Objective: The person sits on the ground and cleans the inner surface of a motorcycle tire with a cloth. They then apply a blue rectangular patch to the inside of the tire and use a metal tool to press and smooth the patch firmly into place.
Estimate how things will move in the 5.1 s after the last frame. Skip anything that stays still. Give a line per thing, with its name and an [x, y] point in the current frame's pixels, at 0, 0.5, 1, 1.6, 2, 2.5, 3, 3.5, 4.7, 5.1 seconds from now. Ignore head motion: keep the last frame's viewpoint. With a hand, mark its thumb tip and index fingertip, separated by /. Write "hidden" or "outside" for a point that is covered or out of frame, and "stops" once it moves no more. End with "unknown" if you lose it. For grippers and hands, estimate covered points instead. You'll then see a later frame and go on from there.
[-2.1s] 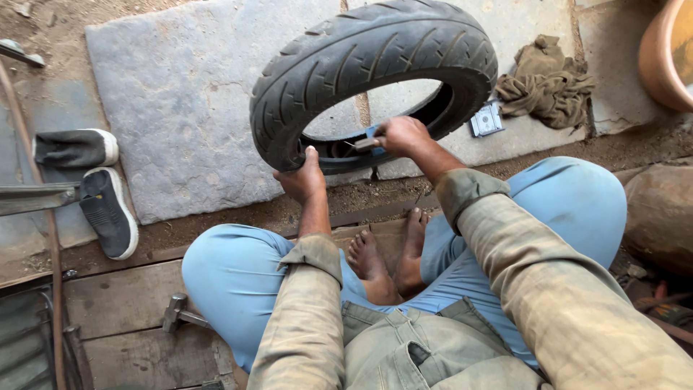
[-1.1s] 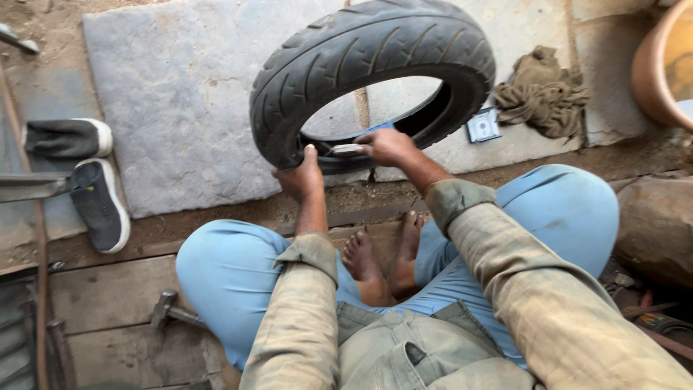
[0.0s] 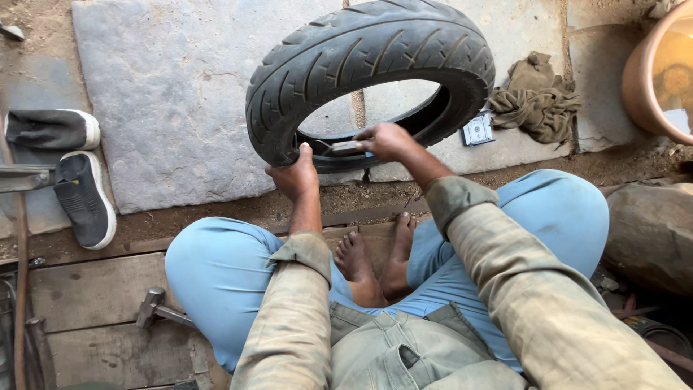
wooden-handled metal scraping tool: [342, 146] [339, 146] [348, 144] [339, 142] [344, 143] [327, 146] [338, 144] [349, 146] [346, 145] [340, 147]
right hand: [360, 147]/[361, 139] [353, 147]/[354, 137] [368, 146]/[346, 142] [365, 145]/[340, 145] [371, 144]/[345, 145] [362, 148]/[333, 145] [363, 152]/[336, 146] [368, 148]/[343, 147] [364, 153]/[341, 149] [363, 155]/[337, 147]

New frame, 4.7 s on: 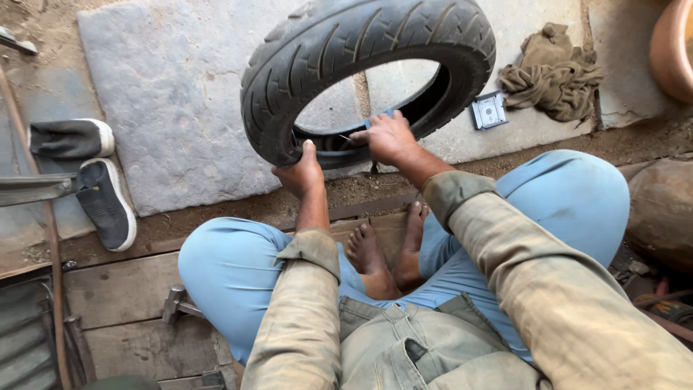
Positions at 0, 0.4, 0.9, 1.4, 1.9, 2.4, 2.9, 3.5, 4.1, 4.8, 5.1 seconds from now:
black motorcycle tire: [365, 60] [364, 64] [371, 70] [370, 68] [368, 67] [375, 68] [377, 74] [372, 70] [375, 71] [373, 71] [369, 68]
wooden-handled metal scraping tool: [353, 139] [347, 141] [355, 140] [338, 141] [333, 142] [345, 140] [355, 141] [338, 142] [350, 142] [335, 142] [351, 139]

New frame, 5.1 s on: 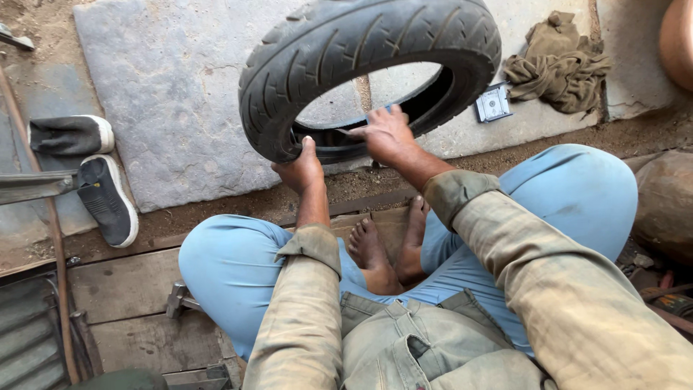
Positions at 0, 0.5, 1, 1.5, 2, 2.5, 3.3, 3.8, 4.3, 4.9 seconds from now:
black motorcycle tire: [368, 62] [371, 66] [375, 68] [379, 76] [371, 63] [368, 64] [377, 73] [372, 71] [384, 79] [378, 92]
wooden-handled metal scraping tool: [351, 134] [337, 140] [340, 138] [357, 139] [357, 134] [337, 136] [348, 137] [339, 139] [346, 136] [354, 135]

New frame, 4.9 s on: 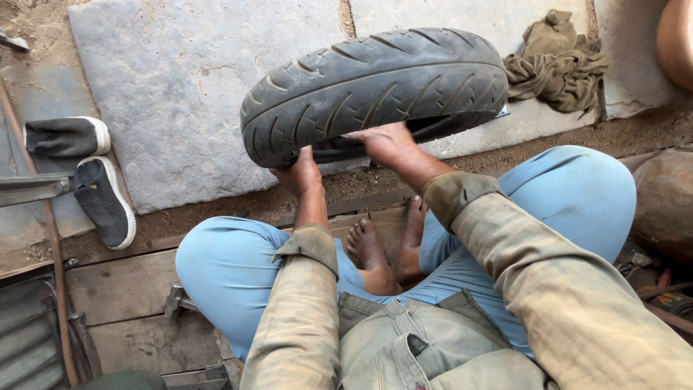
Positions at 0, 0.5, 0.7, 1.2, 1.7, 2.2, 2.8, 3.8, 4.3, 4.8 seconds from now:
black motorcycle tire: [374, 95] [371, 92] [370, 92] [374, 81] [395, 75] [404, 61] [435, 75] [395, 54] [391, 75] [425, 72]
wooden-handled metal scraping tool: [350, 138] [335, 141] [350, 138] [358, 134] [419, 138] [448, 142] [676, 168] hidden hidden hidden
blue rectangular patch piece: [385, 128] [385, 128] [385, 128] [385, 128] [385, 128] [385, 128] [385, 128] [385, 128] [385, 128] [399, 117]
left hand: [306, 142]/[276, 150] [305, 145]/[279, 149] [306, 144]/[279, 151] [310, 140]/[282, 155] [291, 149]/[279, 154] [302, 90]/[291, 84] [462, 110]/[393, 51] [393, 70]/[354, 54] [376, 87]/[321, 51] [406, 109]/[340, 64]
right hand: [362, 141]/[347, 132] [366, 148]/[337, 140] [370, 144]/[344, 140] [375, 140]/[358, 135] [437, 149]/[440, 132] [481, 161]/[484, 141] [657, 209]/[675, 198] [610, 309]/[611, 304] [643, 191]/[657, 184] [383, 131]/[414, 116]

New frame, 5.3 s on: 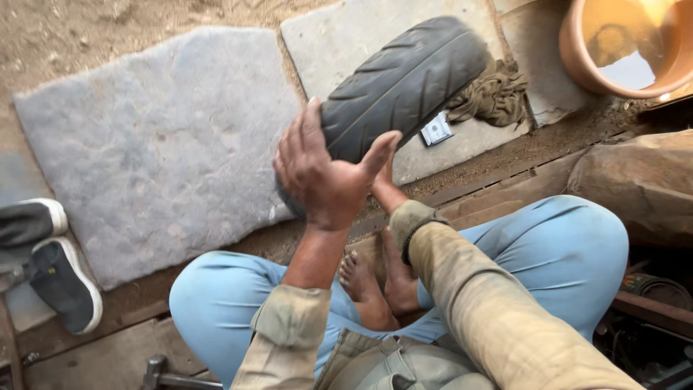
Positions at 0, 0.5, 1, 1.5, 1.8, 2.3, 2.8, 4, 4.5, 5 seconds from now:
black motorcycle tire: [381, 108] [333, 110] [328, 108] [356, 105] [372, 107] [362, 109] [373, 109] [377, 60] [384, 86] [394, 99]
blue rectangular patch piece: [360, 160] [374, 171] [463, 114] [444, 130] [380, 148] [361, 159] [361, 159] [364, 148] [359, 126] hidden
left hand: [395, 142]/[313, 104] [311, 136]/[244, 116] [306, 133]/[237, 116] [343, 128]/[267, 101] [345, 134]/[270, 104] [336, 145]/[267, 111] [343, 155]/[273, 113] [355, 165]/[338, 164] [364, 164]/[343, 127] [341, 167]/[343, 170]
right hand: [355, 142]/[357, 140] [372, 182]/[374, 158] [472, 102]/[466, 101] [453, 115]/[446, 115] [375, 161]/[381, 142] [364, 166]/[379, 128] [380, 159]/[396, 156] [384, 156]/[396, 161] [381, 149]/[391, 154] [370, 107]/[374, 97]

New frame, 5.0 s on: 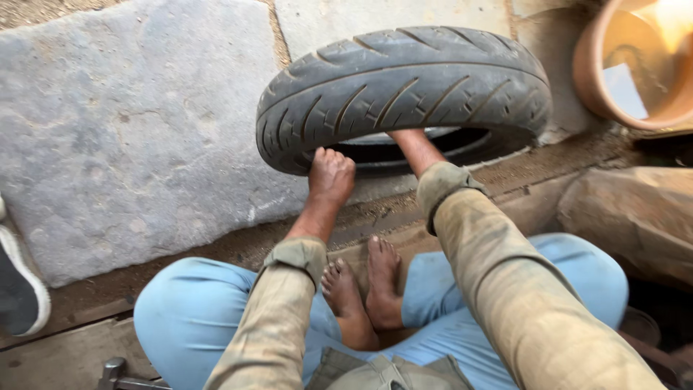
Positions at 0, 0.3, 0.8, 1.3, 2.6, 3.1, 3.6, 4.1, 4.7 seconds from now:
black motorcycle tire: [403, 100] [400, 101] [402, 100] [395, 107] [355, 69] [399, 122] [378, 103] [376, 107] [381, 115]
blue rectangular patch piece: hidden hidden hidden [385, 155] [374, 152] [372, 162] [368, 151] stops
left hand: [342, 168]/[343, 171] [343, 169]/[343, 169] [368, 176]/[354, 154] [362, 166]/[359, 142] [350, 170]/[349, 140] [358, 173]/[353, 158] [360, 166]/[347, 169] [359, 166]/[346, 170] [353, 167]/[343, 168]
right hand: [380, 107]/[385, 96] [381, 106]/[383, 97] [384, 167]/[371, 150] [399, 162]/[388, 149] [392, 154]/[375, 133] [387, 165]/[386, 160] [381, 164]/[390, 145] [387, 158]/[400, 157] [386, 163]/[399, 162]

